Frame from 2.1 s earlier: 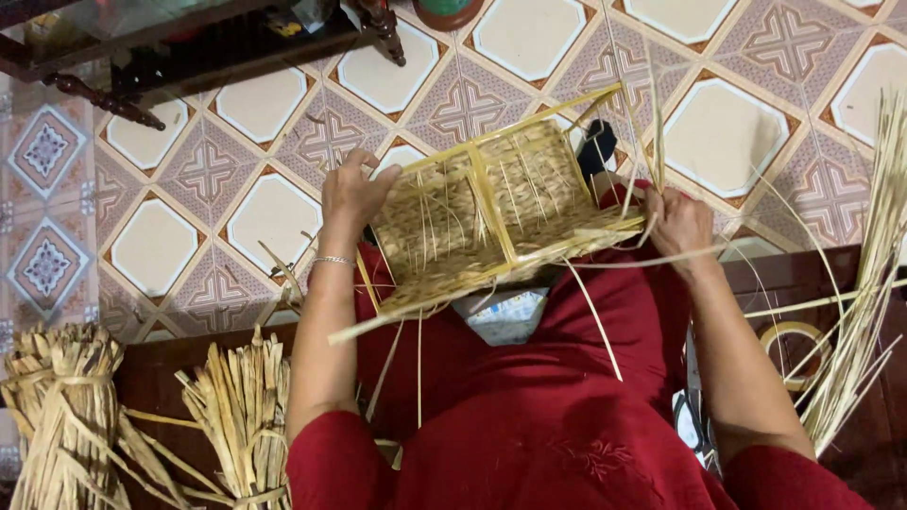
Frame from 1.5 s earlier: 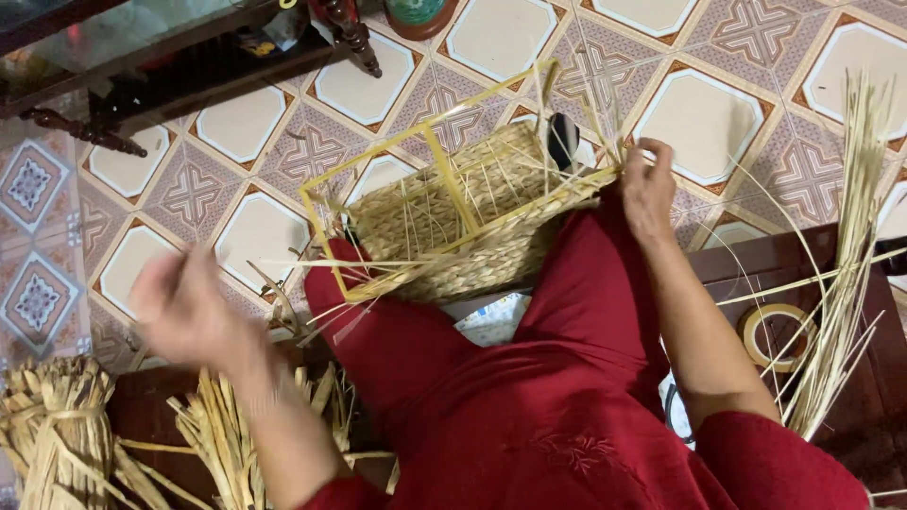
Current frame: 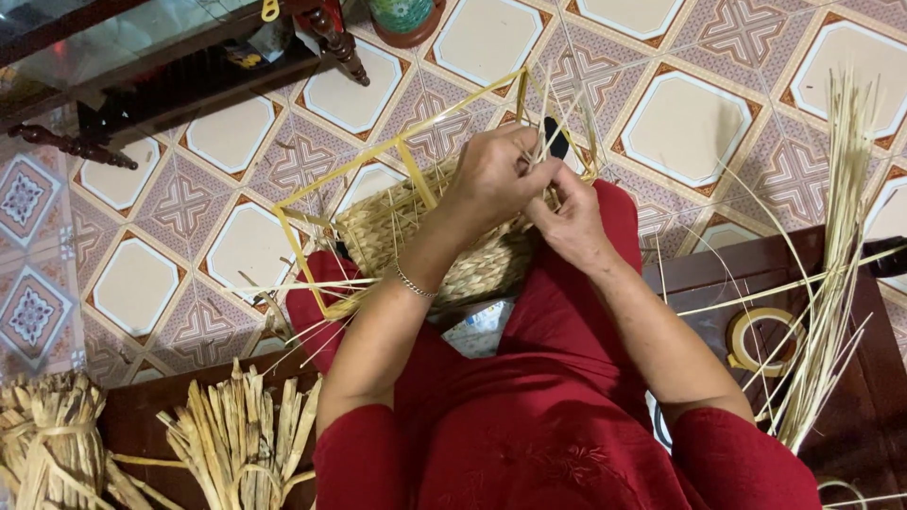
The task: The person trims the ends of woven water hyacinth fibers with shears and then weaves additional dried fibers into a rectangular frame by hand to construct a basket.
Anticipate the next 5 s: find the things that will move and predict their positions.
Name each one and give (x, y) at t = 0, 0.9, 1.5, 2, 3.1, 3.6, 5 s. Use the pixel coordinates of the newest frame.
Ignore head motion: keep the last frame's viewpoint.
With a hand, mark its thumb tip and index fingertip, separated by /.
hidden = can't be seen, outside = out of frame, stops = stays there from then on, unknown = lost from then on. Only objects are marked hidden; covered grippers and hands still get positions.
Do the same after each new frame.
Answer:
left hand: (551, 162)/(522, 163) (512, 222)/(507, 218) (496, 202)/(499, 190) (523, 207)/(535, 196) (427, 123)/(444, 83) (499, 216)/(490, 200) (456, 295)/(457, 284)
right hand: (523, 201)/(526, 183) (534, 215)/(537, 210) (539, 204)/(551, 206) (546, 202)/(553, 203) (565, 204)/(591, 150) (553, 194)/(552, 175) (532, 209)/(538, 206)

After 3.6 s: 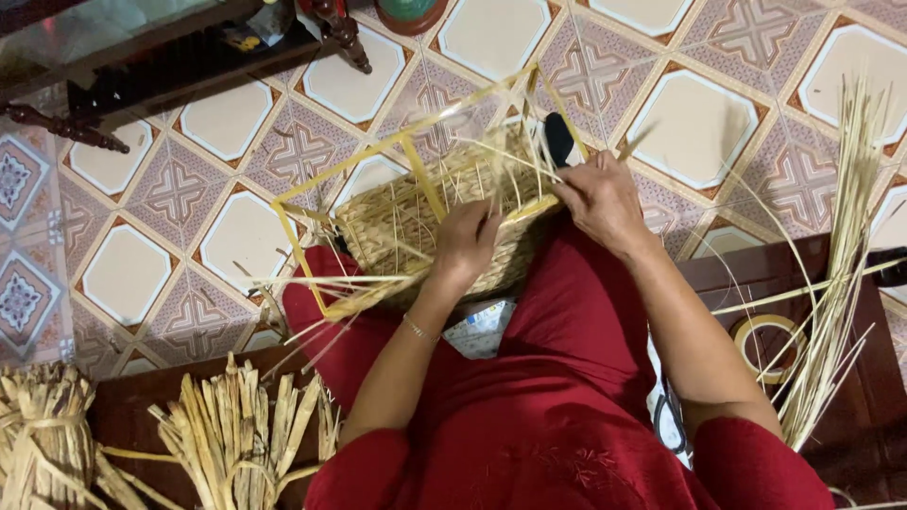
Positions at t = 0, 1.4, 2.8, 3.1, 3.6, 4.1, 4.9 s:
partly woven rectangular basket with yellow frame: (437, 201) (444, 199) (450, 220) (460, 230) (452, 232) (455, 230) (441, 231)
left hand: (503, 212)/(494, 196) (459, 293)/(460, 282) (444, 337)/(435, 302) (465, 324)/(458, 319) (462, 326)/(454, 305) (461, 320)/(460, 305) (456, 313)/(451, 287)
right hand: (557, 191)/(557, 171) (538, 206)/(544, 204) (474, 279)/(474, 284) (481, 312)/(475, 313) (482, 296)/(478, 301) (494, 324)/(487, 326) (450, 219)/(441, 225)

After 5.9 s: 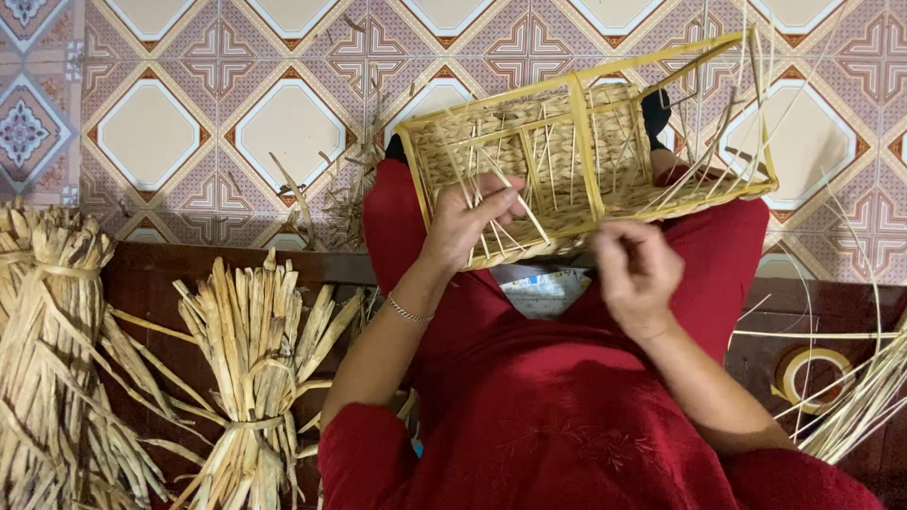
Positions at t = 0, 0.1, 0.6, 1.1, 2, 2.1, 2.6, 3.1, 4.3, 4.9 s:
partly woven rectangular basket with yellow frame: (570, 163) (572, 164) (576, 163) (569, 153) (567, 166) (566, 165) (570, 182) (573, 187) (569, 185) (568, 177)
left hand: (511, 195)/(521, 186) (515, 189)/(524, 182) (517, 183)/(525, 170) (502, 256)/(500, 242) (504, 234)/(503, 219) (504, 237)/(505, 222) (504, 291)/(502, 277) (501, 305)/(501, 296) (496, 256)/(492, 244) (486, 261)/(478, 245)
right hand: (605, 234)/(607, 227) (576, 243)/(578, 238) (557, 227)/(556, 212) (538, 216)/(547, 207) (525, 238)/(538, 209) (524, 238)/(542, 208) (523, 288)/(516, 277) (522, 315)/(517, 322) (498, 223)/(494, 209) (520, 257)/(527, 214)

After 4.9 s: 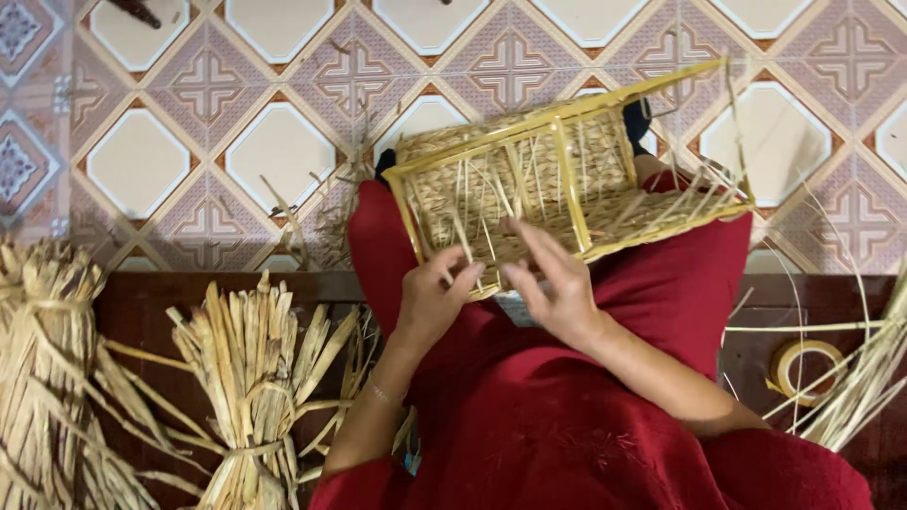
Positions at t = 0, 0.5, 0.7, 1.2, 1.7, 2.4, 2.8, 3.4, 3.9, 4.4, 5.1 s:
partly woven rectangular basket with yellow frame: (556, 184) (573, 174) (570, 176) (577, 172) (620, 166) (580, 163) (575, 172) (570, 176) (565, 168) stops
left hand: (479, 269)/(471, 253) (608, 328)/(617, 308) (630, 256)/(661, 228) (628, 225)/(634, 202) (629, 235)/(634, 220) (517, 248)/(496, 212) (500, 225)/(489, 220) (509, 222)/(503, 192) (520, 219)/(513, 218) (500, 281)/(501, 273) (496, 249)/(503, 237)
right hand: (511, 265)/(517, 222) (674, 238)/(687, 222) (680, 210)/(732, 177) (690, 194)/(747, 131) (730, 161)/(817, 110) (535, 250)/(530, 193) (529, 212)/(523, 216) (519, 233)/(507, 225) (521, 251)/(524, 219) (532, 269)/(541, 267) (534, 256)/(549, 261)

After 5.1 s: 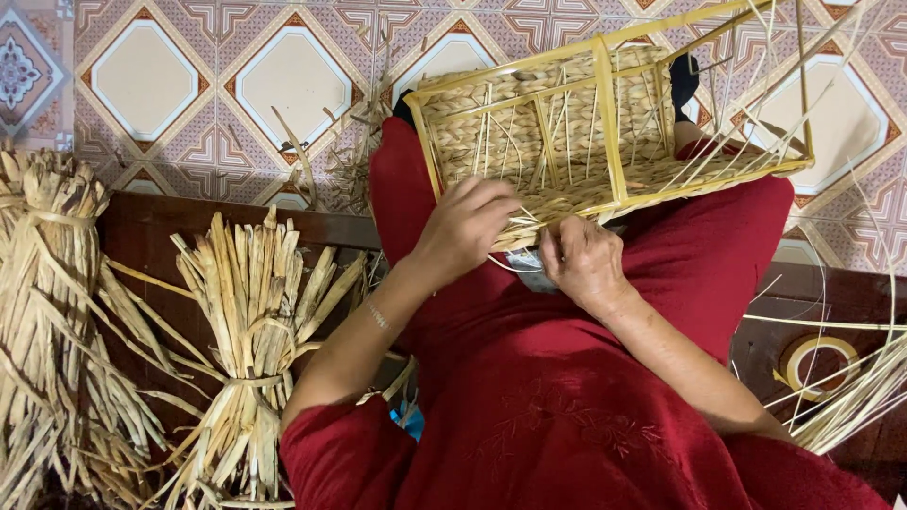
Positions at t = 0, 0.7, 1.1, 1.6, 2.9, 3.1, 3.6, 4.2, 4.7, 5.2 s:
left hand: (508, 218)/(517, 206) (523, 223)/(532, 214) (513, 216)/(506, 226) (524, 224)/(518, 226) (448, 93)/(451, 60) (433, 182)/(418, 161) (483, 229)/(480, 220) (505, 235)/(496, 199) (502, 217)/(498, 209) (500, 221)/(498, 217)
right hand: (546, 230)/(562, 236) (544, 229)/(557, 233) (546, 231)/(559, 237) (547, 236)/(561, 244) (575, 225)/(582, 194) (574, 223)/(583, 192) (583, 212)/(589, 195) (590, 203)/(593, 185) (555, 209)/(557, 182) (546, 205)/(550, 194)

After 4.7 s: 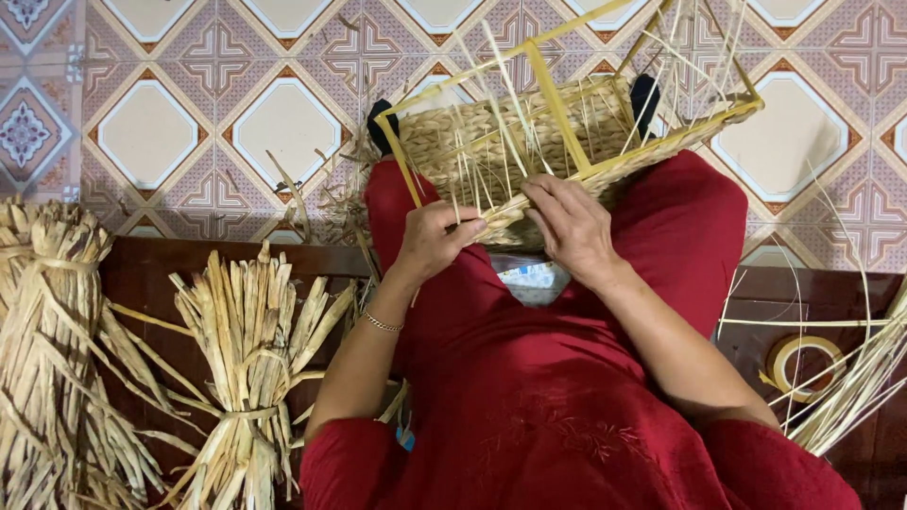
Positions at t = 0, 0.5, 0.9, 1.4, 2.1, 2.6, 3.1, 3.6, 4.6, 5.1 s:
partly woven rectangular basket with yellow frame: (556, 139) (554, 136) (554, 142) (549, 141) (581, 138) (551, 139) (554, 144) (560, 151) (550, 163) (563, 156)
left hand: (481, 224)/(477, 216) (479, 228)/(478, 225) (414, 202)/(417, 194) (473, 226)/(471, 189) (549, 220)/(558, 204) (552, 189)/(548, 177) (556, 190)/(552, 185) (555, 195)/(548, 187) (583, 180)/(572, 181) (574, 157)/(573, 160)
right hand: (528, 212)/(526, 186) (520, 209)/(523, 198) (530, 210)/(531, 189) (500, 222)/(502, 206) (592, 201)/(594, 201) (554, 192)/(564, 210) (562, 192)/(556, 210) (588, 207)/(583, 215) (740, 109)/(737, 116) (802, 124)/(795, 114)

